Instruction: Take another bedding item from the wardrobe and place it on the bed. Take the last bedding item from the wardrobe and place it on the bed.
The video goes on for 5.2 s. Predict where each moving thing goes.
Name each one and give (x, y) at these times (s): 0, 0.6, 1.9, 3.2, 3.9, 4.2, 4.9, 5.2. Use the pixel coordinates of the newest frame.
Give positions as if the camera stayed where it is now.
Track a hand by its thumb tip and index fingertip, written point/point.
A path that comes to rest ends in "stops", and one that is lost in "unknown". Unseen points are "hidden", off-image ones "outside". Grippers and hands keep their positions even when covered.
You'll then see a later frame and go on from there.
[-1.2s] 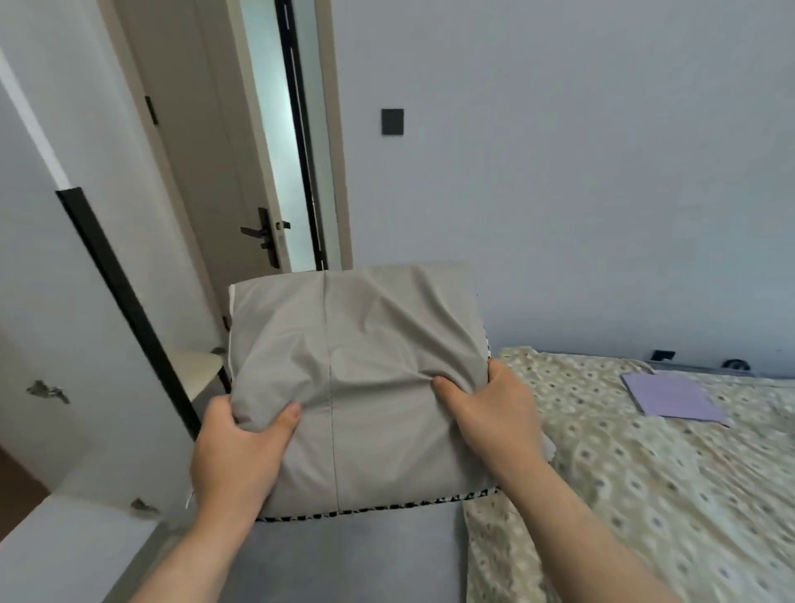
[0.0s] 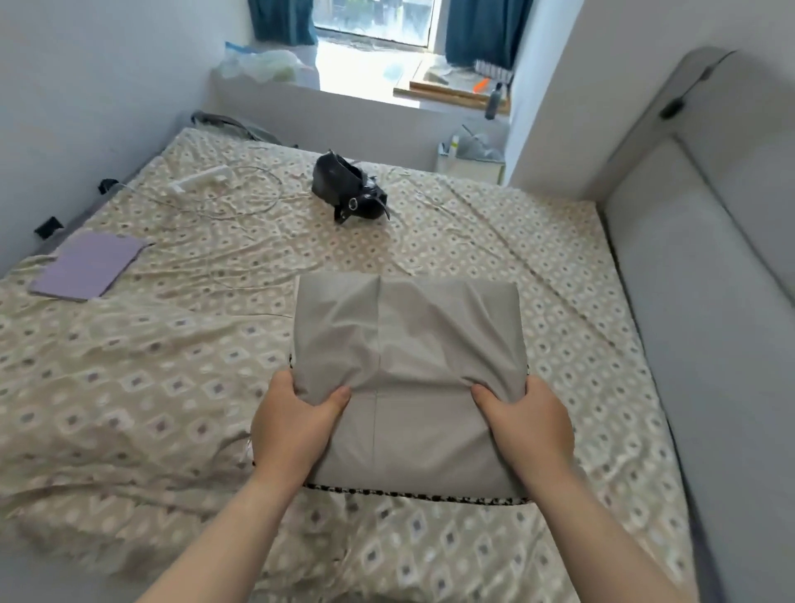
grey cushion with houndstooth trim: (410, 388) (457, 445) (478, 520) stops
left hand: (347, 383)/(311, 386) (428, 448)/(406, 445) (103, 314)/outside unknown
right hand: (478, 381)/(505, 393) (498, 460)/(515, 471) (465, 201)/(468, 147) unknown

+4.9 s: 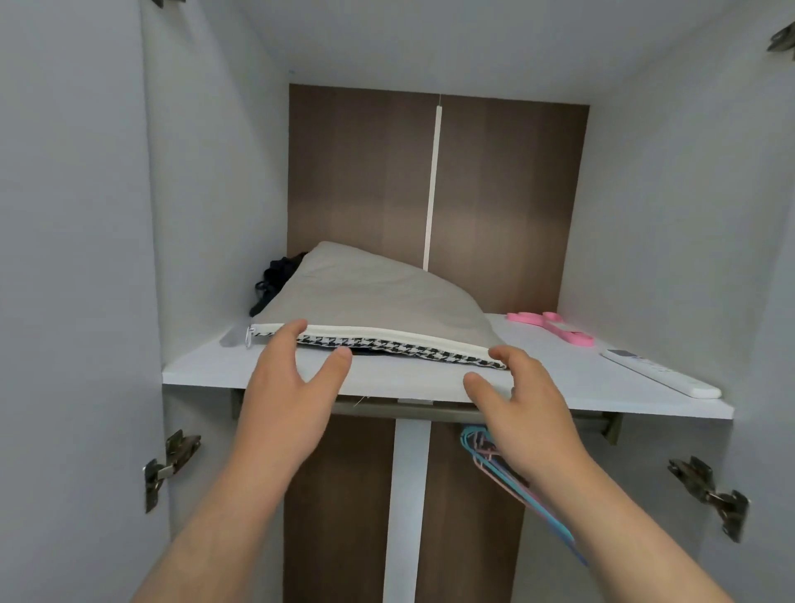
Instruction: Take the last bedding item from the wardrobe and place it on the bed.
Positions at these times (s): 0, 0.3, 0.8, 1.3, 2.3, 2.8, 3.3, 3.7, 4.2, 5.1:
grey cushion with houndstooth trim: (379, 305) (379, 305) (395, 308) (395, 305) (551, 429) outside hidden hidden hidden hidden
left hand: (339, 343)/(305, 307) (351, 292)/(319, 268) (351, 280)/(311, 281) (338, 276)/(320, 282) (410, 355)/(382, 373) outside outside unknown
right hand: (470, 371)/(485, 341) (471, 311)/(490, 292) (443, 297)/(460, 315) (445, 291)/(476, 296) (725, 433)/outside unknown

